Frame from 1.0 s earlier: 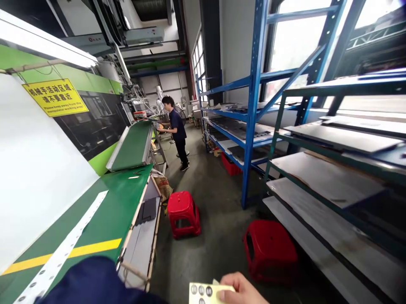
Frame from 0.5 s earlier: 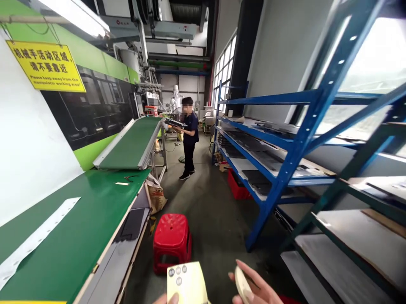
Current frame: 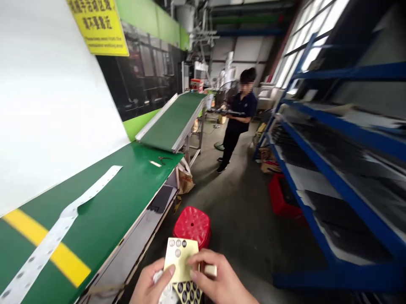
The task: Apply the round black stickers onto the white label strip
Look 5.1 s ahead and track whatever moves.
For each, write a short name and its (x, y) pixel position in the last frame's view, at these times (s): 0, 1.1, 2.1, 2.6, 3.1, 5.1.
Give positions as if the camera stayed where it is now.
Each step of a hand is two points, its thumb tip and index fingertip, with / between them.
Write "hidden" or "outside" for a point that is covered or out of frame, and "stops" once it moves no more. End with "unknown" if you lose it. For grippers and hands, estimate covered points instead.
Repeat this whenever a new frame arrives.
yellow sheets of round black stickers: (182, 266) (64, 260) (59, 231) (57, 228) (57, 232) (60, 240)
cream-handled knife: (210, 270) (80, 235) (53, 221) (56, 217) (59, 218) (68, 225)
right hand: (194, 276)/(191, 268) (61, 251)/(66, 255) (44, 233)/(32, 243) (44, 231)/(35, 239) (46, 233)/(32, 240) (54, 238)/(45, 246)

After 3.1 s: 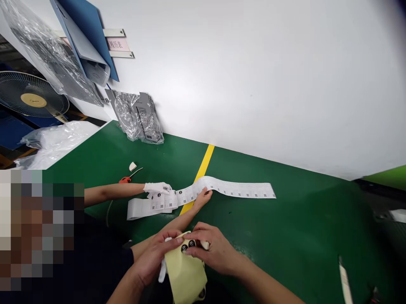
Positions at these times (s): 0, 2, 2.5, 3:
yellow sheets of round black stickers: (186, 272) (181, 273) (184, 265) (191, 255)
cream-handled knife: (204, 245) (198, 263) (201, 253) (208, 242)
right hand: (185, 253)/(179, 240) (183, 258)/(177, 253) (184, 250)/(178, 245) (190, 243)/(185, 239)

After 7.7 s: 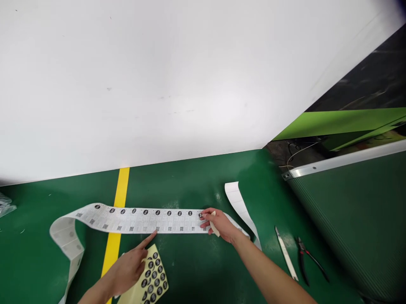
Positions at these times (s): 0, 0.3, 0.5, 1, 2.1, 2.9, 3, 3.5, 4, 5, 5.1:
yellow sheets of round black stickers: (148, 279) (168, 275) (185, 257) (183, 260) hidden outside outside outside outside outside outside
long white label strip: (159, 220) (157, 219) (160, 218) (158, 221) (143, 231) (131, 263) stops
cream-handled knife: (214, 228) (211, 231) (215, 233) (210, 218) hidden (165, 277) (168, 276) (172, 288) (169, 294) outside outside
round black sticker: (201, 215) (205, 214) (208, 214) (208, 209) (156, 267) stops
left hand: (154, 261)/(156, 262) (173, 244)/(173, 252) (188, 230)/(186, 237) (185, 233)/(185, 241) unknown
right hand: (202, 213)/(202, 214) (204, 220)/(200, 214) (207, 219)/(203, 214) (207, 220)/(202, 214) (191, 251)/(182, 235) (156, 283)/(151, 271) (155, 284)/(151, 273) outside/(146, 299) (150, 301)/(147, 286) outside outside

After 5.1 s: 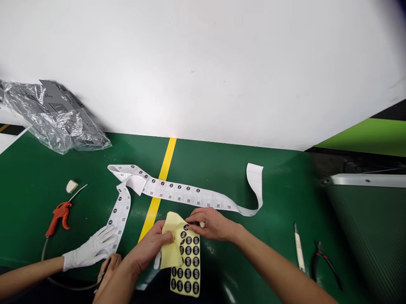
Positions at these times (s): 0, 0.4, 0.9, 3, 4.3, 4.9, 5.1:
yellow sheets of round black stickers: (181, 252) (181, 250) (185, 236) (201, 216) (206, 210) stops
long white label strip: (174, 192) (174, 192) (177, 191) (188, 184) (183, 178) stops
cream-handled knife: (201, 225) (205, 217) hidden (237, 191) hidden hidden hidden
round black sticker: hidden (194, 211) (209, 185) hidden (214, 164) stops
right hand: (189, 229)/(183, 226) (195, 219)/(191, 222) (208, 194)/(206, 191) (225, 187)/(220, 190) (215, 178)/(213, 175) (215, 186)/(211, 175) (218, 184)/(213, 174)

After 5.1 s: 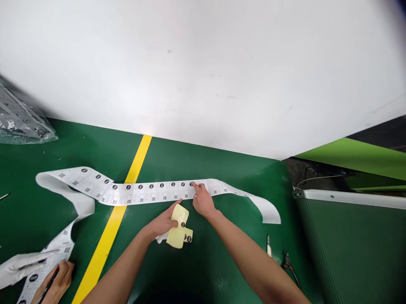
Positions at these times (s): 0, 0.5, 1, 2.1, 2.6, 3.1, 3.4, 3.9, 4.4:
yellow sheets of round black stickers: (179, 227) (181, 219) (182, 228) (186, 227) (184, 211) (183, 199) (194, 166) (186, 189) (190, 188)
long white label strip: (154, 192) (158, 195) (158, 195) (158, 195) (158, 195) (158, 195) (158, 195) (184, 155) (178, 159)
cream-handled knife: hidden (201, 222) (203, 226) (200, 233) (225, 232) (247, 232) (251, 207) (228, 170) (219, 174)
round black sticker: (192, 184) (222, 197) stops
round black sticker: hidden hidden hidden hidden hidden (233, 218) (240, 190) (217, 152) (207, 158)
left hand: (179, 224)/(181, 201) (185, 219)/(185, 217) (189, 220)/(181, 218) (204, 207)/(198, 207) unknown
right hand: (197, 196)/(192, 183) (187, 222)/(185, 214) (189, 226)/(186, 225) (194, 231)/(194, 233) unknown

